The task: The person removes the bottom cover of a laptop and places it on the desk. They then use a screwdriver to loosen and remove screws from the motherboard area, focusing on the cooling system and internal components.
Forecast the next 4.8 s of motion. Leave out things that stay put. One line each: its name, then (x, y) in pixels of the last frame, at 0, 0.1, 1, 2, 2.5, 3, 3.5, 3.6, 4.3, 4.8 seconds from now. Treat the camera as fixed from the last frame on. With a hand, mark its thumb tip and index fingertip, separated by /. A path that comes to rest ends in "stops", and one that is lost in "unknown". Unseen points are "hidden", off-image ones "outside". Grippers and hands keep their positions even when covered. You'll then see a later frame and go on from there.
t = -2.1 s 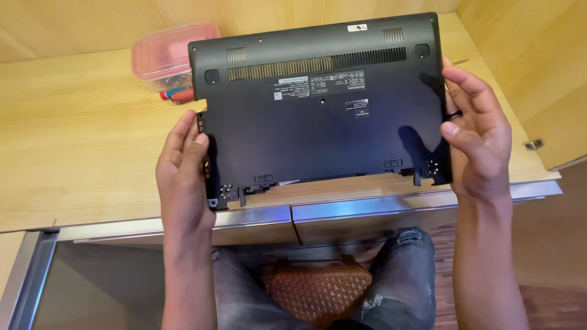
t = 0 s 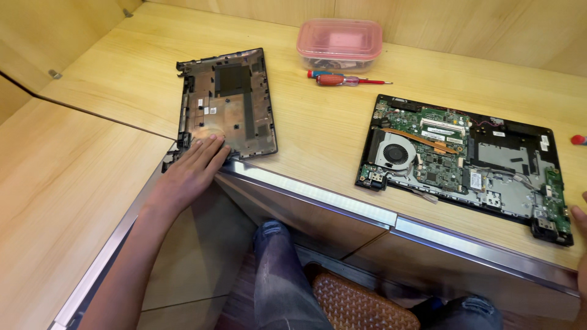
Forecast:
blue screwdriver with red cap: (581, 140) (581, 140) (581, 140) (581, 140) (542, 79) (496, 120) (489, 123) (486, 125) hidden hidden
left hand: (211, 163)/(228, 148) (204, 169)/(231, 151) (320, 158)/(329, 152) (431, 100)/(432, 102) (431, 102)/(433, 102) (457, 131)/(467, 133) (455, 134)/(464, 138) (455, 135)/(463, 139) (447, 138)/(453, 140) (445, 137)/(450, 138)

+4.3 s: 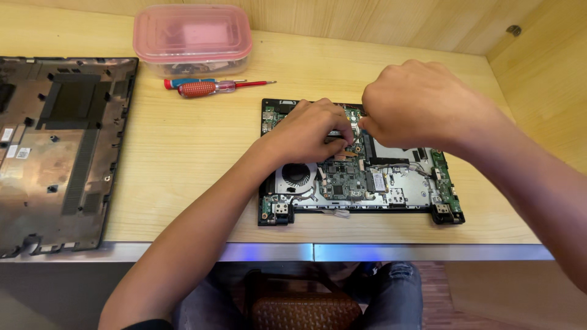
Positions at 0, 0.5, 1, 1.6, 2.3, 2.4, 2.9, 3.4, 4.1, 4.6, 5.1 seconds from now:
right hand: (364, 122)/(398, 115) (363, 125)/(363, 115) (365, 120)/(380, 119) (378, 123)/(380, 119) (355, 118)/(374, 108) (361, 124)/(374, 111) (352, 129)/(379, 113) (364, 129)/(376, 114) (367, 111)/(382, 111) (364, 131)/(373, 114) (357, 126)/(370, 122)

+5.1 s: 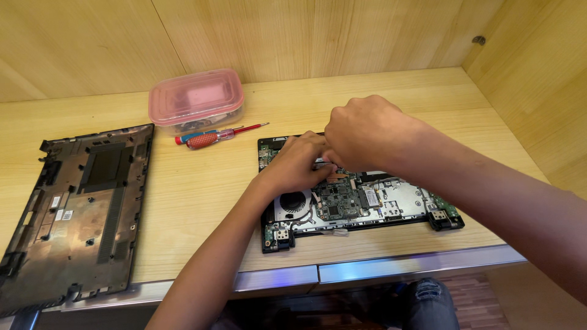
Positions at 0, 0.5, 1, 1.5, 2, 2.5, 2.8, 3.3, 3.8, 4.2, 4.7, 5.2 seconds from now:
blue screwdriver with red cap: hidden hidden hidden hidden hidden hidden hidden (420, 98) (402, 141) (382, 156) (377, 158) (373, 155)
left hand: (332, 169)/(335, 164) (334, 172)/(332, 166) (334, 171)/(336, 168) (333, 171)/(336, 168) (335, 170)/(334, 166) (336, 170)/(335, 165) (339, 169)/(336, 166) (344, 165)/(334, 164) (337, 169)/(337, 164) (339, 177)/(337, 166) stops
right hand: (339, 150)/(350, 144) (336, 150)/(345, 135) (357, 139)/(363, 133) (353, 142)/(352, 133) (355, 141)/(354, 136) (361, 141)/(362, 146) (362, 149)/(366, 140) (423, 99)/(424, 101) (397, 133)/(397, 135) (377, 146)/(391, 156) (378, 145)/(391, 155) (371, 141)/(388, 150)

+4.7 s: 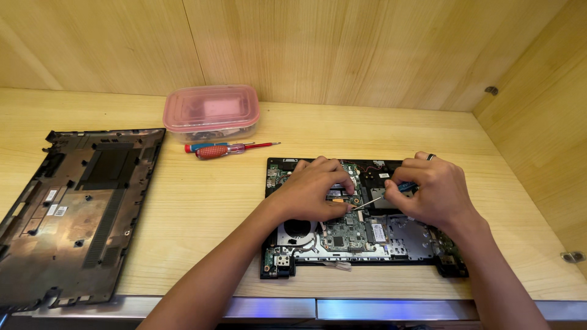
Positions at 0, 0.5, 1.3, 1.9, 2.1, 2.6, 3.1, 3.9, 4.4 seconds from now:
blue screwdriver with red cap: (389, 193) (385, 190) (361, 196) (362, 196) (360, 196) (357, 198) (360, 198) (364, 198) hidden
right hand: (391, 180)/(403, 193) (385, 176)/(401, 188) (375, 185)/(395, 190) (370, 201)/(367, 190) (369, 191)/(387, 191) (371, 194)/(382, 192) (364, 199)/(384, 200) (367, 199)/(390, 196) (369, 196)/(369, 200)

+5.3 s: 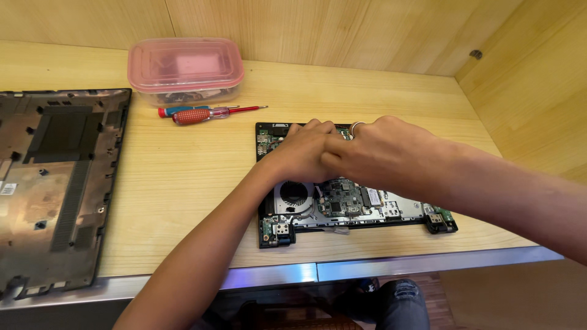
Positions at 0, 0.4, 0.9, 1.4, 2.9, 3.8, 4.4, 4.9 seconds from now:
left hand: (339, 168)/(336, 164) (341, 171)/(340, 161) (338, 172)/(338, 160) (337, 169)/(335, 165) (339, 169)/(335, 165) (319, 175)/(331, 163) stops
right hand: (362, 168)/(356, 158) (378, 154)/(376, 157) (374, 152)/(362, 150) (374, 155)/(369, 158) (364, 161)/(374, 151) (344, 161)/(369, 153) (346, 163)/(355, 158) (345, 148)/(353, 160)

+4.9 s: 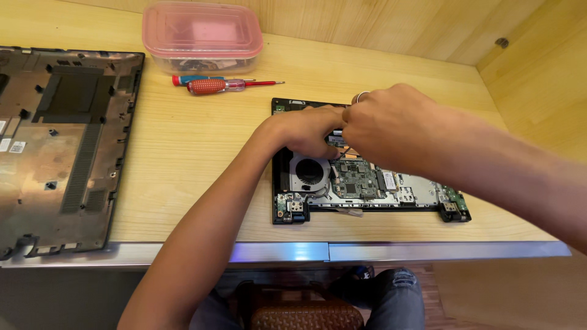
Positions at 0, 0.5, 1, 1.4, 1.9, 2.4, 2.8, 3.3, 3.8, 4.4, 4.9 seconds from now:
left hand: (339, 154)/(349, 138) (339, 148)/(345, 145) (336, 153)/(340, 143) (341, 154)/(349, 137) (339, 156)/(341, 141) (337, 155)/(337, 143) (342, 155)/(345, 145) (339, 156)/(344, 143) (336, 155)/(343, 145) (340, 155)/(344, 140) (341, 157)/(346, 138)
right hand: (368, 128)/(375, 140) (346, 132)/(350, 134) (352, 137)/(356, 142) (368, 136)/(374, 144) (362, 134)/(356, 145) (348, 146)/(353, 143) (356, 148)/(367, 138) (354, 148)/(361, 134) (347, 155)/(360, 141) (353, 139)/(360, 129) (356, 146)/(361, 124)

